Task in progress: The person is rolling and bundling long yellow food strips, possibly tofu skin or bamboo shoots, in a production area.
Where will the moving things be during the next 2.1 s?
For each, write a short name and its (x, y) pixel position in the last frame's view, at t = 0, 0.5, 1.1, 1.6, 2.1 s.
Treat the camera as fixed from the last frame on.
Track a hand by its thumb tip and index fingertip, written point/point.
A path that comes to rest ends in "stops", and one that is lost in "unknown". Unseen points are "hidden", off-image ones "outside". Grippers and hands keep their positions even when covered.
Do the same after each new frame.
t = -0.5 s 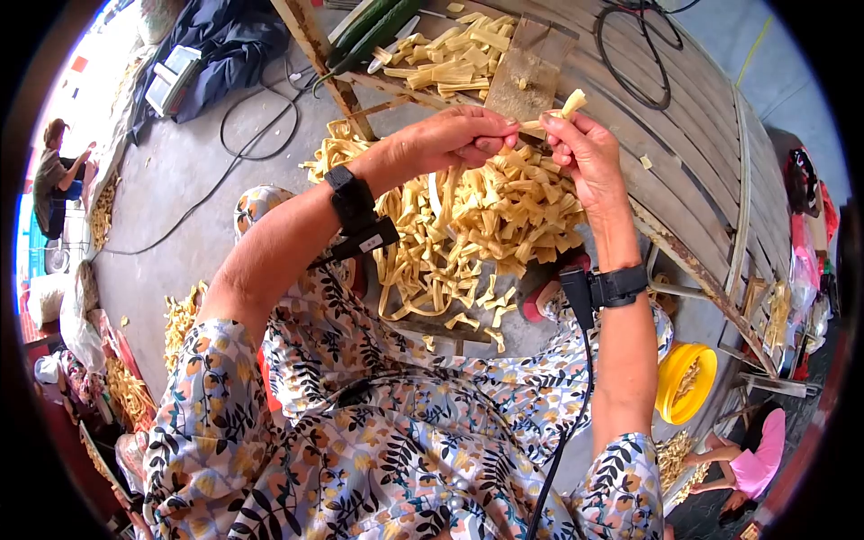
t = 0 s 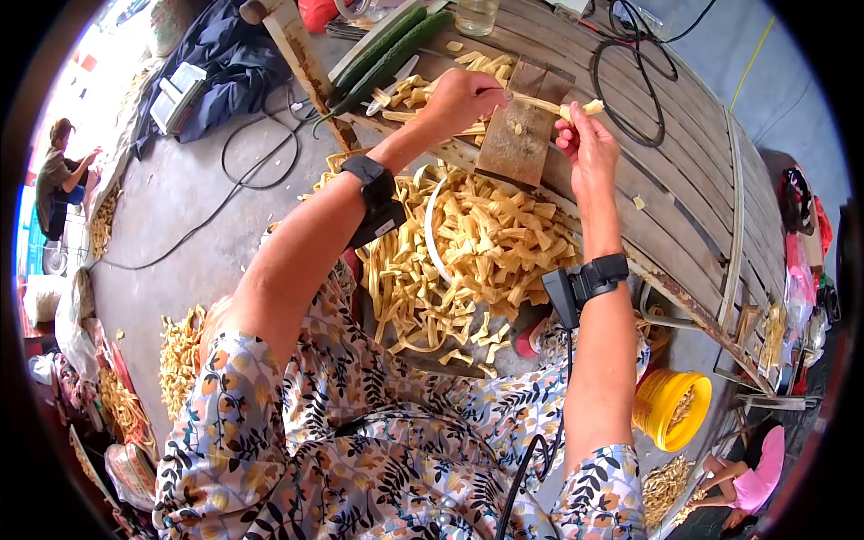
long yellow tofu skin strip: (537, 103) (536, 93) (513, 145) (526, 182) (526, 176)
knotted yellow tofu skin piece: (586, 108) (584, 101) (568, 208) hidden hidden
left hand: (506, 96)/(501, 103) (509, 91)/(505, 94) (511, 148)/(515, 158) (510, 184)/(512, 178) (508, 171)/(512, 176)
right hand: (575, 105)/(564, 110) (572, 97)/(562, 102) (571, 166)/(572, 166) (554, 172)/(550, 169) (559, 199)/(512, 199)

